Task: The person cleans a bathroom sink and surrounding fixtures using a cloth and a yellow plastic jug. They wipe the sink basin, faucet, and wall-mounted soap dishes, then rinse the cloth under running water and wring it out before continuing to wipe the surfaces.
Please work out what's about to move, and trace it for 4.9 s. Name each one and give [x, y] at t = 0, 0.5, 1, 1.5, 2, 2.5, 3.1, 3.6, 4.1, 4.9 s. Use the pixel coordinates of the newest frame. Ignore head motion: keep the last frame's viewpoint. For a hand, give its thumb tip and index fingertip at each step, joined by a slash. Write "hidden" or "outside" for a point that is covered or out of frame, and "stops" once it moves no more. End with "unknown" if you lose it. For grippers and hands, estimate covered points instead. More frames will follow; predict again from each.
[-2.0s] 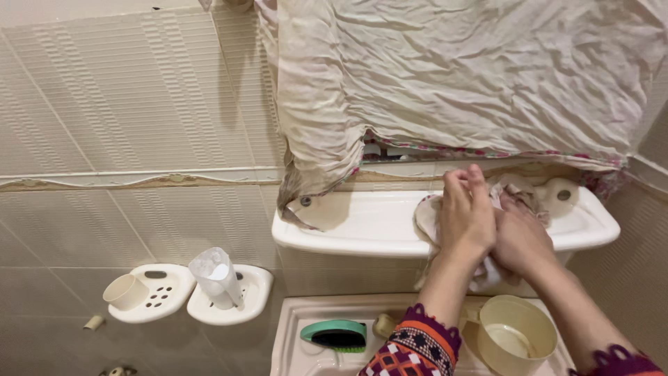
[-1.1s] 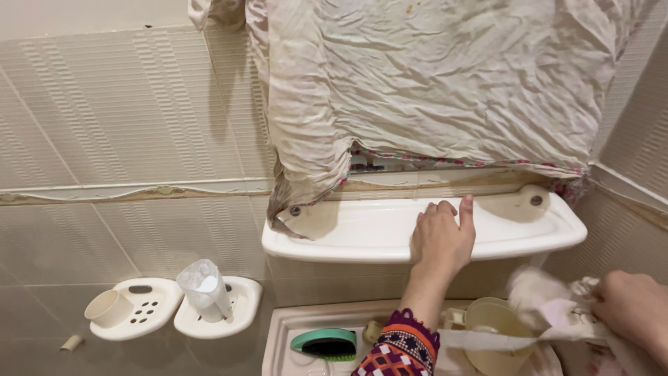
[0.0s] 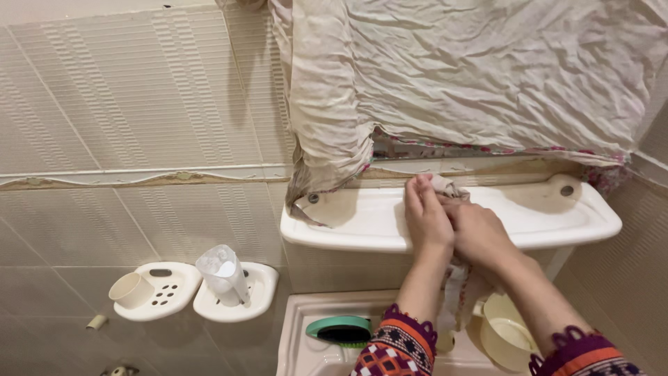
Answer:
off-white floral cleaning cloth: [449, 196] [550, 215] [481, 201] [520, 207] [523, 212] [552, 189] [527, 222] [483, 204] [532, 208] [480, 199]
left hand: [420, 178]/[432, 177] [460, 223]/[470, 208] [461, 207]/[461, 187] [465, 211]/[466, 202] [471, 329]/[469, 327] [580, 214]/[554, 171] [505, 237]/[499, 226] [448, 221]/[444, 208] [438, 229]/[436, 218] [427, 228]/[430, 206]
right hand: [444, 226]/[436, 206] [560, 225]/[559, 214] [483, 227]/[478, 216] [529, 221]/[534, 214] [530, 222]/[536, 216] [604, 202]/[547, 215] [541, 228]/[525, 200] [477, 229]/[475, 206] [543, 229]/[529, 210] [492, 229]/[478, 206]

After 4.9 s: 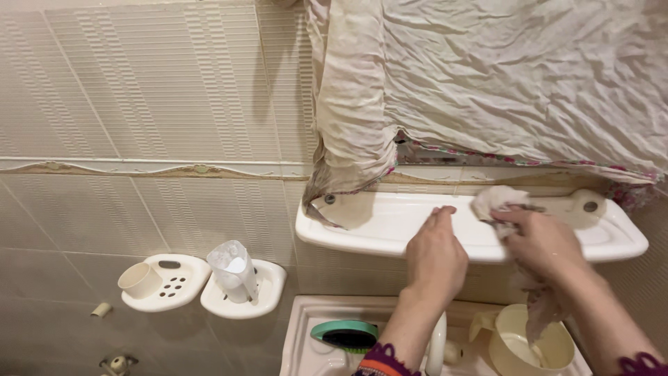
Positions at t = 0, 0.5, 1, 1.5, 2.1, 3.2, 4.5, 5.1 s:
off-white floral cleaning cloth: [499, 207] [369, 204] [355, 210] [354, 208] [351, 207] [402, 246] hidden [497, 348]
left hand: [447, 233]/[450, 211] [358, 235]/[352, 221] [337, 233]/[327, 209] [343, 225]/[326, 208] [318, 230]/[304, 203] [370, 279]/[344, 239] [496, 323]/[484, 247] [472, 339]/[460, 310]
right hand: [510, 238]/[496, 214] [386, 228]/[369, 211] [366, 229]/[351, 212] [372, 228]/[353, 211] [362, 226]/[346, 213] [432, 277]/[406, 267] unknown

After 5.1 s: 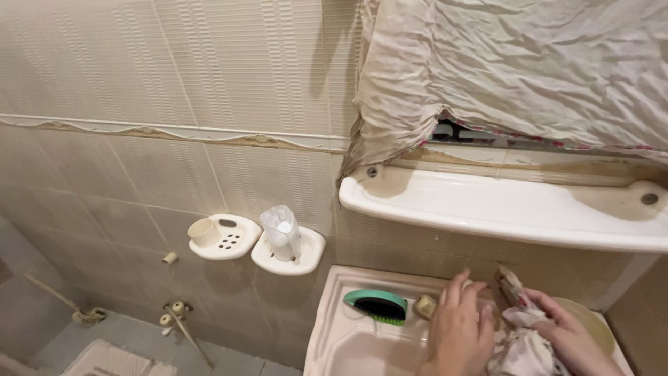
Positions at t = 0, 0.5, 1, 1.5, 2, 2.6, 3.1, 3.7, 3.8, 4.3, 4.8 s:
off-white floral cleaning cloth: [522, 334] [474, 300] [418, 305] [455, 290] [469, 294] [476, 331] [478, 320] [461, 358] [443, 315] [459, 326] [460, 328]
left hand: [490, 307]/[481, 282] [510, 341]/[460, 278] [420, 341]/[403, 285] [457, 353]/[438, 277] [450, 362]/[439, 309] [433, 350]/[426, 308] [440, 351]/[433, 313] outside/[443, 351] outside/[445, 358] outside/[444, 375] outside/[462, 375]
right hand: [529, 319]/[520, 293] [485, 304]/[470, 287] [413, 322]/[412, 292] [452, 330]/[455, 290] [447, 329]/[461, 291] [484, 290]/[475, 280] [475, 355]/[480, 312] [473, 366]/[460, 334] [460, 350]/[439, 320] [472, 371]/[468, 349] [463, 359]/[473, 328]

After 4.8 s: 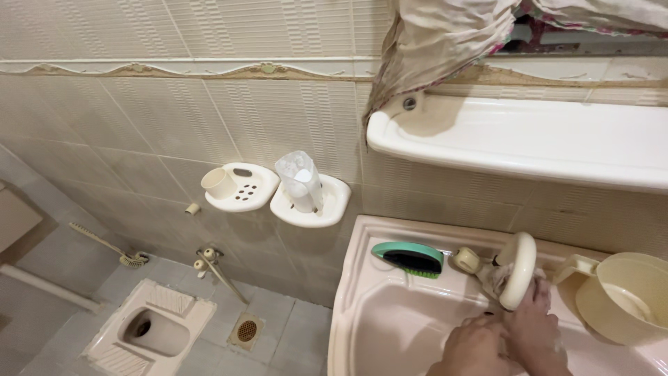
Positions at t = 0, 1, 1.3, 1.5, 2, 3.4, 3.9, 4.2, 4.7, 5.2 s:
off-white floral cleaning cloth: [503, 284] [527, 330] [488, 353] [463, 328] [417, 274] [380, 251] [392, 255] [399, 255] [419, 248] [425, 260]
green and black scrub brush: [409, 258] [409, 258] [409, 258] [409, 258] [409, 258] [449, 306] [457, 314] [457, 312] [459, 307] [456, 296]
left hand: [504, 358]/[505, 336] [518, 350]/[505, 312] [481, 336]/[480, 316] [462, 337]/[455, 303] [411, 301]/[409, 263] [398, 284]/[374, 251] [402, 289]/[394, 251] [405, 287]/[403, 253] [420, 272]/[418, 240] [429, 292]/[436, 266]
right hand: [505, 316]/[518, 284] [526, 305]/[542, 322] [487, 326]/[479, 330] [466, 323]/[464, 316] [432, 305]/[439, 265] [468, 316]/[471, 291] [478, 326]/[481, 302] [476, 326]/[482, 304] [476, 325]/[485, 304] [469, 314]/[479, 296]

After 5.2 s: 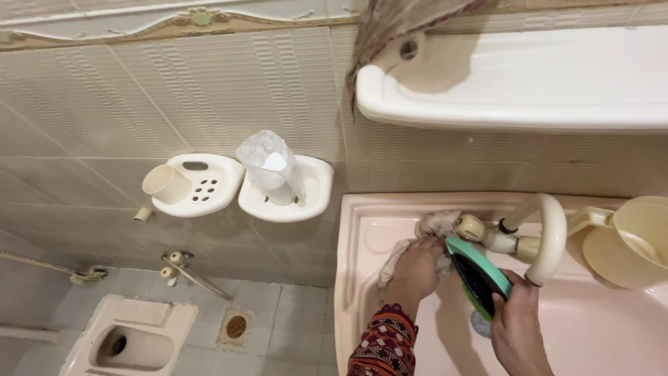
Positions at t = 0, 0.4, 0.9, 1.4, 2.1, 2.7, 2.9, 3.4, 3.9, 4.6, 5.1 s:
off-white floral cleaning cloth: [430, 236] [412, 250] [429, 249] [426, 241] [387, 236] [417, 227] [420, 201] [378, 208] [367, 231] [368, 254] [369, 266]
green and black scrub brush: [477, 276] [454, 240] [466, 216] [472, 214] [471, 235] [474, 242] [480, 239] [476, 236] [426, 225] [415, 233] [422, 229]
left hand: [440, 271]/[443, 241] [431, 275]/[437, 249] [444, 278]/[451, 253] [430, 268]/[440, 252] [391, 276]/[395, 245] [417, 251]/[426, 223] [439, 234]/[444, 202] [371, 229]/[373, 214] [367, 265]/[364, 258] [370, 296]/[367, 273] [365, 312]/[369, 288]
right hand: [496, 295]/[503, 272] [466, 258]/[478, 229] [477, 235]/[481, 207] [487, 233]/[485, 203] [485, 261]/[485, 226] [489, 267]/[494, 234] [488, 261]/[500, 231] [483, 258]/[494, 227] [443, 240]/[437, 213] [433, 239]/[430, 208] [424, 285]/[404, 258]

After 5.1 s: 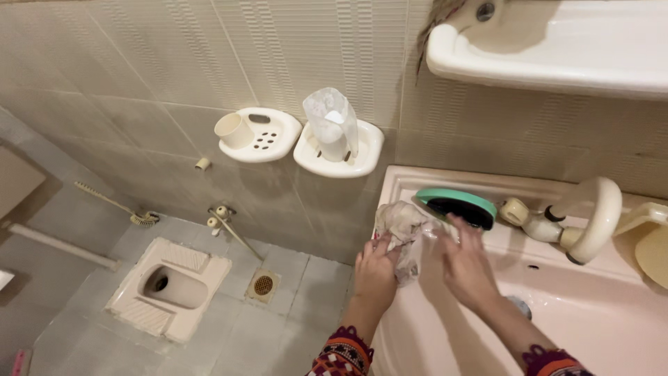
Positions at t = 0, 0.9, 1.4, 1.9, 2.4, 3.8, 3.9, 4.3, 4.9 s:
off-white floral cleaning cloth: [402, 230] [395, 277] [393, 285] [385, 326] outside outside outside outside outside
left hand: [392, 270]/[399, 250] [401, 331]/[390, 291] [364, 319]/[366, 304] [357, 371]/[364, 350] outside outside outside outside outside
right hand: [453, 253]/[437, 225] [382, 294]/[409, 268] [375, 296]/[403, 262] [377, 361]/[386, 321] outside outside outside outside outside

